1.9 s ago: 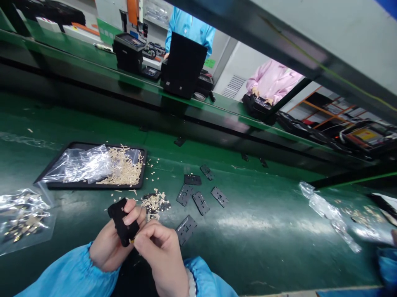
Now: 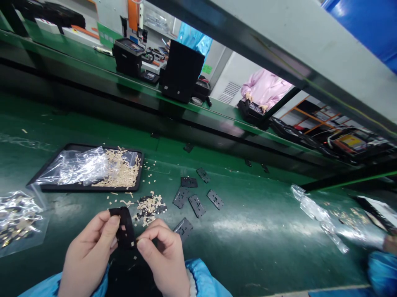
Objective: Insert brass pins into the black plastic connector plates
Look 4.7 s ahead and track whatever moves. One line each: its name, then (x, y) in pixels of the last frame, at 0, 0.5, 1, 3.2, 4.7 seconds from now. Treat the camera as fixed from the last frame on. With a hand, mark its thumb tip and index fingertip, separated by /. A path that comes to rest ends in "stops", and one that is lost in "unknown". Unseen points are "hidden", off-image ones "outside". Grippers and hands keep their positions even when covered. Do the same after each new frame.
black plastic connector plate: (123, 229) (122, 233) (118, 225) (131, 223) (130, 220)
small brass pin: (133, 243) (134, 244) (127, 241) (141, 234) hidden
right hand: (136, 240)/(135, 252) (144, 242)/(138, 248) (137, 257)/(130, 261) (143, 228)/(145, 239) (147, 234)/(140, 246)

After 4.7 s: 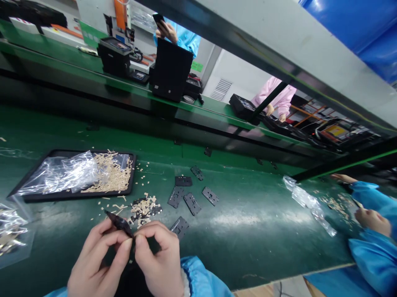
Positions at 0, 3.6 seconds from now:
left hand: (123, 241)/(125, 244) (121, 232)/(111, 223)
right hand: (139, 237)/(132, 249) (142, 247)/(134, 249)

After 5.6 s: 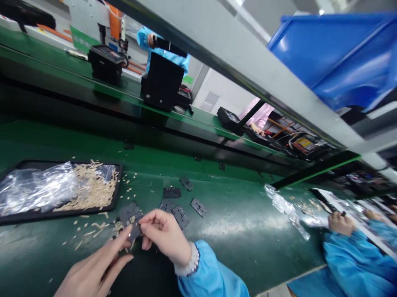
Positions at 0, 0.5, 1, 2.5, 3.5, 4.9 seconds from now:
black plastic connector plate: (131, 219) (182, 157) stops
black plastic connector plate: (197, 158) (199, 156) (203, 156) (124, 286) stops
small brass pin: hidden hidden hidden (127, 223) (127, 235) (70, 226)
right hand: (139, 216)/(141, 219) (195, 156)/(197, 155) (197, 159)/(199, 156) (125, 223)/(125, 230) (134, 232)/(128, 241) (104, 193)/(89, 193)

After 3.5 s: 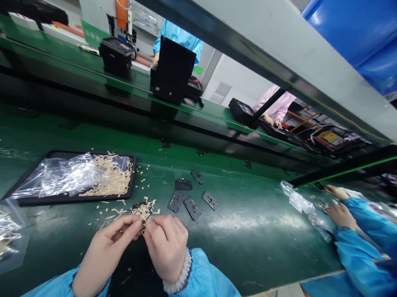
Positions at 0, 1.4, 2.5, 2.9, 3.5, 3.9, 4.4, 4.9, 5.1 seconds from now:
black plastic connector plate: (140, 267) (140, 267) (140, 267) (140, 267) (147, 269) (152, 249) (115, 240) (115, 245) (115, 244)
small brass pin: (143, 222) (94, 210) (97, 204) (113, 215) (174, 244) (165, 251) (134, 263) (118, 269) (119, 268)
left hand: (143, 224)/(141, 225) (92, 210)/(92, 215) (92, 208)/(95, 211) (110, 220)/(111, 222) (141, 273)/(152, 256) (136, 264)/(152, 252) (127, 228)/(123, 231) (129, 233)/(121, 240) (131, 233)/(122, 241)
right hand: (150, 220)/(145, 227) (120, 182)/(108, 181) (123, 173)/(119, 177) (110, 213)/(114, 215) (173, 243)/(178, 251) (164, 251)/(167, 259) (137, 263)/(143, 268) (122, 268)/(125, 275) (122, 267)/(127, 274)

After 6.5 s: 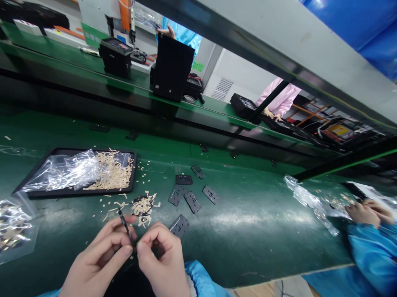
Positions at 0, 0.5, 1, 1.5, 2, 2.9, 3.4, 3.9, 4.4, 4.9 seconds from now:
black plastic connector plate: (127, 229) (126, 228) (120, 233) (115, 237) (121, 229) (129, 237) (129, 235) (136, 206) (202, 138) (202, 138)
left hand: (129, 244)/(128, 252) (125, 243)/(120, 250) (125, 250)/(115, 251) unknown
right hand: (139, 246)/(142, 256) (136, 244)/(142, 256) (142, 246)/(142, 262) (143, 244)/(137, 257) (150, 250)/(144, 251) (135, 246)/(140, 248) (134, 255)/(143, 254) (152, 210)/(151, 209) (193, 145)/(192, 146) (174, 201)/(171, 203)

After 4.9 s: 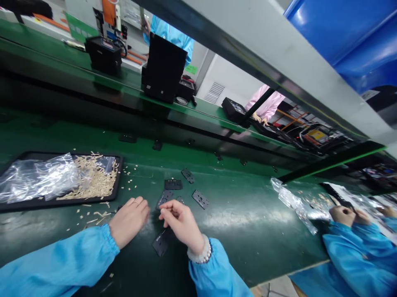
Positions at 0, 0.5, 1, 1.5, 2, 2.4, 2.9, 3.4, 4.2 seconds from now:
small brass pin: hidden hidden hidden (134, 219) (117, 227) (117, 226) (99, 228) (66, 210) (76, 221)
left hand: (147, 208)/(145, 218) (130, 213)/(128, 218) (125, 224)/(124, 228) (126, 227)/(131, 219) (115, 228)/(116, 234) (114, 229)/(114, 234) (84, 241)/(101, 236) (60, 206)/(66, 219) (71, 225)/(76, 222)
right hand: (161, 210)/(158, 211) (143, 215)/(144, 217) (145, 215)/(143, 217) (140, 219)/(136, 218) (123, 225)/(124, 235) (124, 226)/(122, 233) (105, 230)/(99, 239) (107, 178)/(95, 177) (82, 218)/(78, 225)

